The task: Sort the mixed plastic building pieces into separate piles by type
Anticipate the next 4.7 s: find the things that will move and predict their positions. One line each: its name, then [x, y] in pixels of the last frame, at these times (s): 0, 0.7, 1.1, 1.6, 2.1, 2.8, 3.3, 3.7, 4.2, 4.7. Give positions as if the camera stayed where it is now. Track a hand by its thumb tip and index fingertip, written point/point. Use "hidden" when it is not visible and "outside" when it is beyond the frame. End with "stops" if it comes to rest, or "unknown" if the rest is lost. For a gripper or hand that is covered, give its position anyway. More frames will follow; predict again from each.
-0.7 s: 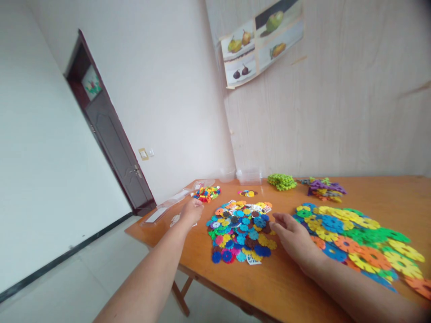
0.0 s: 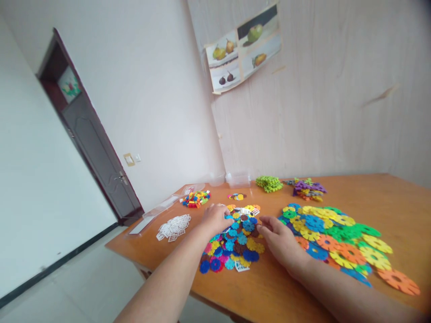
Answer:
small blue and pink plastic piece: hidden [223, 200] [230, 195] [235, 193] hidden hidden hidden hidden hidden hidden
small orange plastic piece: hidden hidden hidden hidden hidden [229, 201] [233, 191] [230, 195] stops
left hand: [233, 222]/[230, 217] [223, 204]/[224, 201] [231, 198]/[229, 196] [237, 194]/[234, 191] [228, 204]/[229, 203] [228, 202]/[228, 201] [233, 194]/[232, 192] [228, 194]/[229, 193] [220, 206]/[220, 206] [223, 208]/[223, 206]

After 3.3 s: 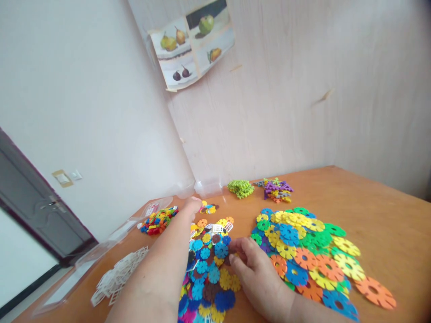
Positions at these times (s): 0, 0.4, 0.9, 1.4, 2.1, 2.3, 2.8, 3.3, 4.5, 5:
orange flower disc: hidden hidden hidden hidden hidden hidden hidden [183, 237] [259, 212] [286, 218]
left hand: [204, 207]/[203, 205] [198, 209]/[199, 208] [188, 228]/[189, 227] [193, 229]/[193, 227] [203, 208]/[203, 205] [200, 210]/[200, 208] [187, 230]/[188, 226] [187, 233]/[189, 233] [204, 219]/[205, 216] [162, 229]/[167, 226]
right hand: [235, 258]/[229, 252] [235, 257]/[230, 252] [234, 259]/[230, 252] [234, 258]/[230, 252] [234, 259]/[229, 255] [234, 259]/[229, 254] [233, 258]/[230, 254] [234, 258]/[230, 254] [264, 213]/[261, 207] [286, 213]/[285, 214]

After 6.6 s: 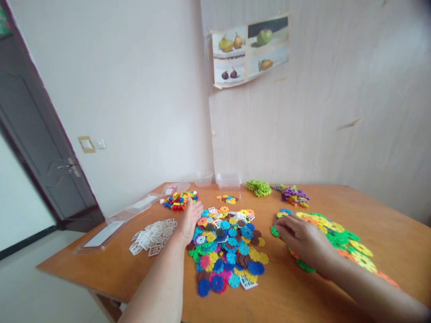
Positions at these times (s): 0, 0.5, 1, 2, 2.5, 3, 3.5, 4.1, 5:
white lattice piece: hidden hidden hidden hidden hidden hidden [240, 215] [239, 216] [180, 208]
right hand: [280, 228]/[279, 232] [270, 227]/[262, 220] [251, 215]/[243, 209] [259, 206]/[255, 202] [294, 210]/[290, 211] [288, 209]/[286, 211] [243, 219]/[245, 216] [241, 209]/[242, 213] [234, 203]/[236, 208]

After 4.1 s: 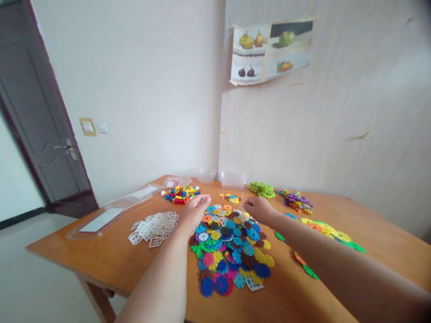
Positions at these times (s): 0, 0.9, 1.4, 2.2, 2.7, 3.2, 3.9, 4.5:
white lattice piece: [243, 215] [183, 201] hidden hidden hidden hidden hidden hidden
white lattice window piece: hidden hidden hidden [254, 214] [255, 215] [240, 211] [214, 204] hidden
left hand: [211, 198]/[211, 197] [183, 200]/[185, 198] [174, 206]/[175, 198] [194, 201]/[196, 197] [215, 210]/[217, 209] [222, 210]/[222, 208] [212, 202]/[212, 205] [172, 209]/[173, 209]
right hand: [245, 208]/[246, 212] [241, 201]/[243, 206] [251, 198]/[251, 202] [259, 218]/[252, 213] [255, 220]/[255, 217] [253, 212]/[254, 213] [236, 211]/[237, 212] [248, 204]/[248, 207]

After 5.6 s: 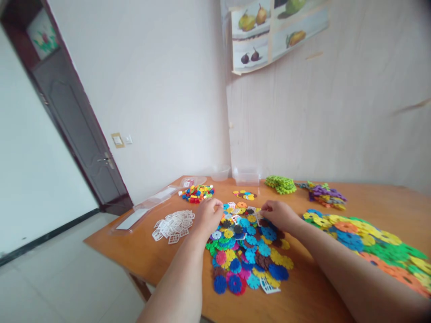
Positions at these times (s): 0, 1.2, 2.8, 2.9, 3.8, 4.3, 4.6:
white lattice piece: [259, 214] [199, 203] hidden hidden hidden hidden hidden
white lattice piece: hidden hidden [257, 214] [257, 214] [245, 215] [208, 203] hidden
left hand: [221, 206]/[222, 208] [198, 206]/[199, 206] [228, 203]/[230, 203] [229, 203]/[231, 202] [244, 214]/[243, 216] [207, 204]/[205, 204] [188, 207]/[188, 207]
right hand: [262, 214]/[263, 215] [250, 208]/[252, 209] [261, 223]/[262, 219] [262, 220]/[263, 218] [250, 214]/[248, 209] [254, 205]/[254, 205] [258, 203]/[257, 203]

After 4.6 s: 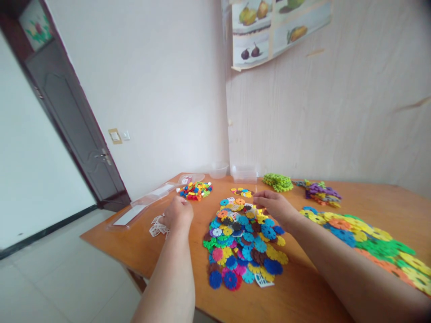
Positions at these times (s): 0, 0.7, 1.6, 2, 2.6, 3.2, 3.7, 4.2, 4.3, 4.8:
small yellow plastic piece: hidden hidden hidden [257, 211] [251, 214] [254, 197] [250, 191] [246, 193] stops
left hand: [186, 203]/[186, 204] [195, 198]/[197, 196] [225, 208]/[227, 205] [225, 208]/[227, 206] [224, 204]/[225, 204] [222, 202]/[224, 203] [219, 201]/[221, 203] stops
right hand: [255, 200]/[254, 200] [259, 206]/[256, 205] [258, 212]/[255, 212] [252, 218]/[248, 213] [256, 217]/[255, 214] [262, 198]/[258, 196] [252, 187]/[253, 189] [246, 189]/[247, 187] [252, 189]/[254, 191] [272, 213]/[271, 207]

